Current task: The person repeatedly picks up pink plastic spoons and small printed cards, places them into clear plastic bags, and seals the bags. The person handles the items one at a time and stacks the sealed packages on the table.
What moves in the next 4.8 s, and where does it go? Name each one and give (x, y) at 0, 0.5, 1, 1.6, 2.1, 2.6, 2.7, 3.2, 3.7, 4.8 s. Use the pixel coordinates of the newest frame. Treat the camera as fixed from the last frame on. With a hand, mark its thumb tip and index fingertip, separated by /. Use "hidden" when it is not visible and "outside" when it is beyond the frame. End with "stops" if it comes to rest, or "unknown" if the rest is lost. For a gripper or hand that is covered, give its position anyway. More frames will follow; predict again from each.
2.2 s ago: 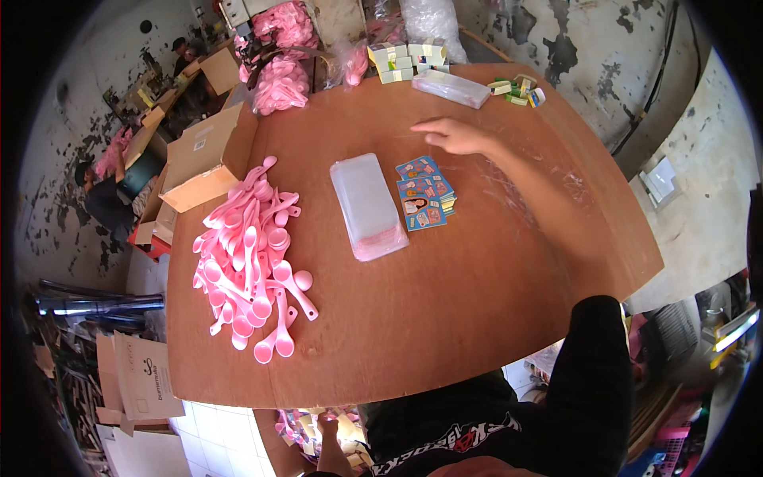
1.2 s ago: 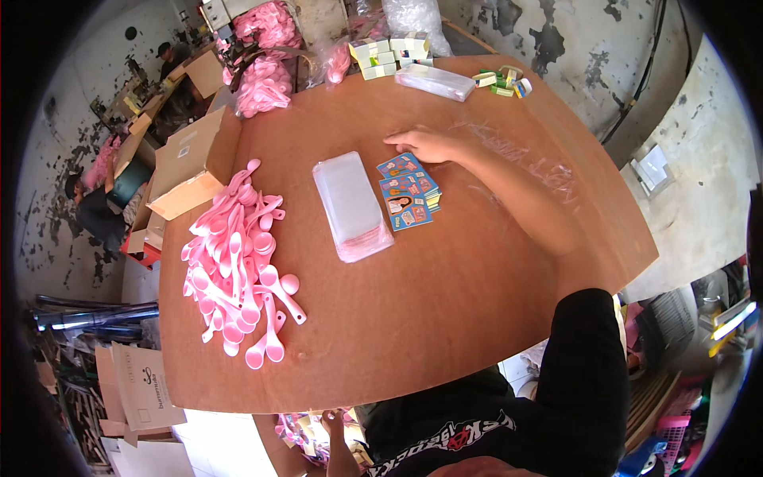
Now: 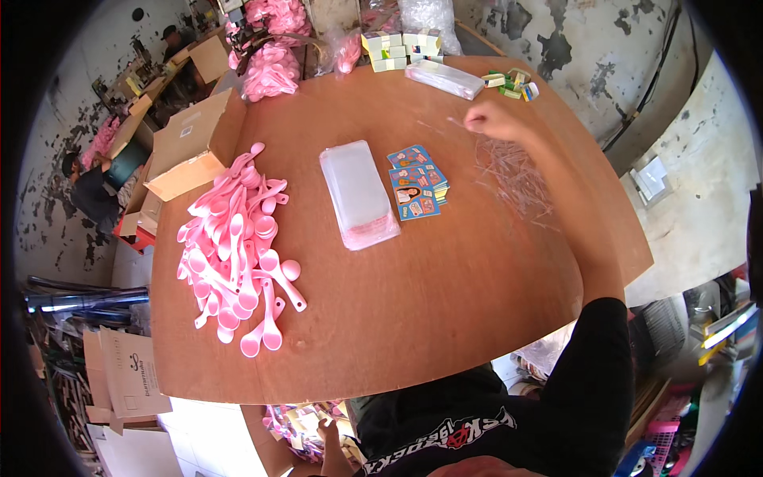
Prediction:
clear plastic bag: (359, 192) (359, 192) (359, 192) (359, 192) (359, 192) (359, 192) (359, 192) (364, 188) (365, 192) (318, 190)
pile of thin clear plastic strips: (515, 174) (515, 174) (525, 177) (532, 175) stops
left hand: (335, 415)/(327, 416) (336, 405)/(333, 406) (341, 411)/(336, 411) (334, 402)/(332, 397) (347, 464)/(362, 451) (362, 211)/(366, 193) (368, 173)/(372, 161) (352, 190)/(345, 178) (358, 209)/(339, 179) (360, 200)/(361, 189)
right hand: (482, 128)/(482, 129) (457, 137)/(446, 130) (502, 179)/(491, 169) (547, 124)/(542, 119) (564, 115)/(553, 103) (416, 182)/(406, 167) (386, 201)/(379, 185) (385, 205)/(383, 199) (382, 176)/(380, 174) (448, 177)/(436, 163)

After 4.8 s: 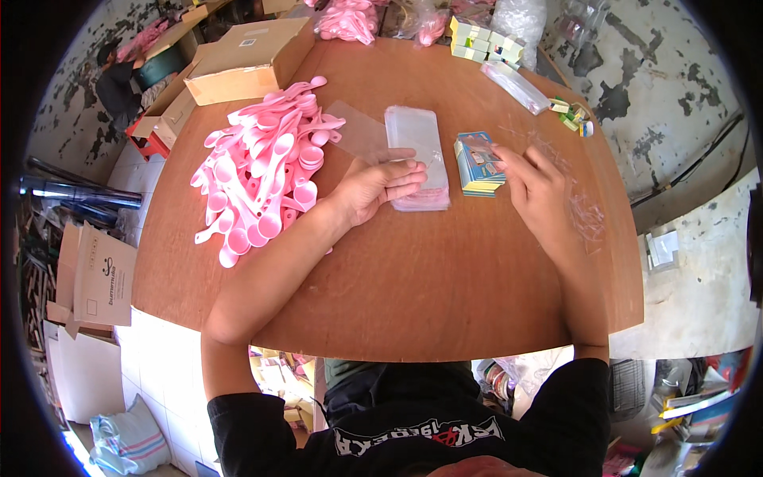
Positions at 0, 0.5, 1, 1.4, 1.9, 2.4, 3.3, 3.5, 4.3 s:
clear plastic bag: (370, 141) (370, 138) (370, 140) (370, 139) (376, 132) (384, 120) (380, 122) (377, 127) (395, 139)
blue printed card: (478, 155) (465, 164) (461, 156) (457, 157) (436, 175) (442, 168) (394, 131) (395, 133) (403, 145)
left hand: (413, 163)/(411, 154) (403, 145)/(403, 135) (409, 149)/(412, 136) (409, 149)/(417, 137) (413, 149)/(424, 142) (424, 155)/(435, 155) (399, 136)/(415, 135) (409, 145)/(423, 142) (406, 142)/(424, 139)
right hand: (506, 171)/(499, 155) (487, 169)/(480, 162) (485, 176)/(481, 166) (480, 180)/(476, 171) (464, 192)/(459, 185) (467, 182)/(472, 171) (439, 160)/(432, 150) (426, 167)/(427, 157) (428, 164)/(423, 163)

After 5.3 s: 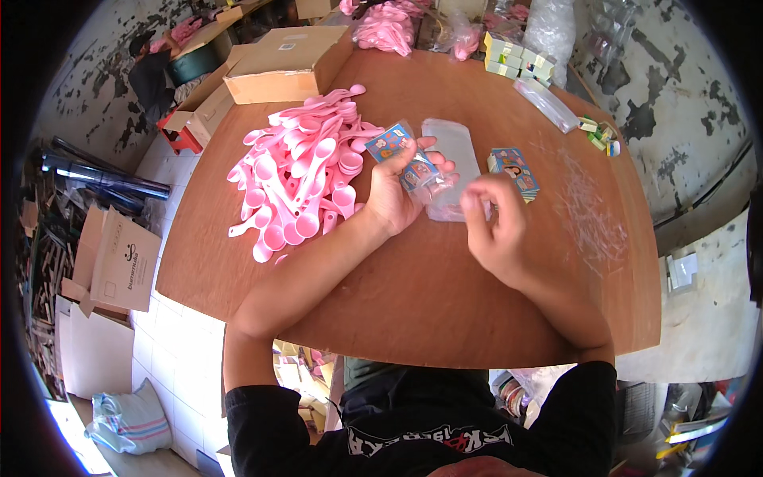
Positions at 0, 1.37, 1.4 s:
clear plastic bag: (408, 162) (386, 129) (386, 129)
blue printed card: (402, 157) (378, 124) (378, 124)
pink plastic spoon: (348, 211) (370, 227) (373, 230)
left hand: (409, 140)/(432, 142) (385, 104)/(410, 103) (384, 105)/(409, 104)
right hand: (457, 204)/(464, 198) (394, 236)/(398, 229) (397, 238)/(401, 231)

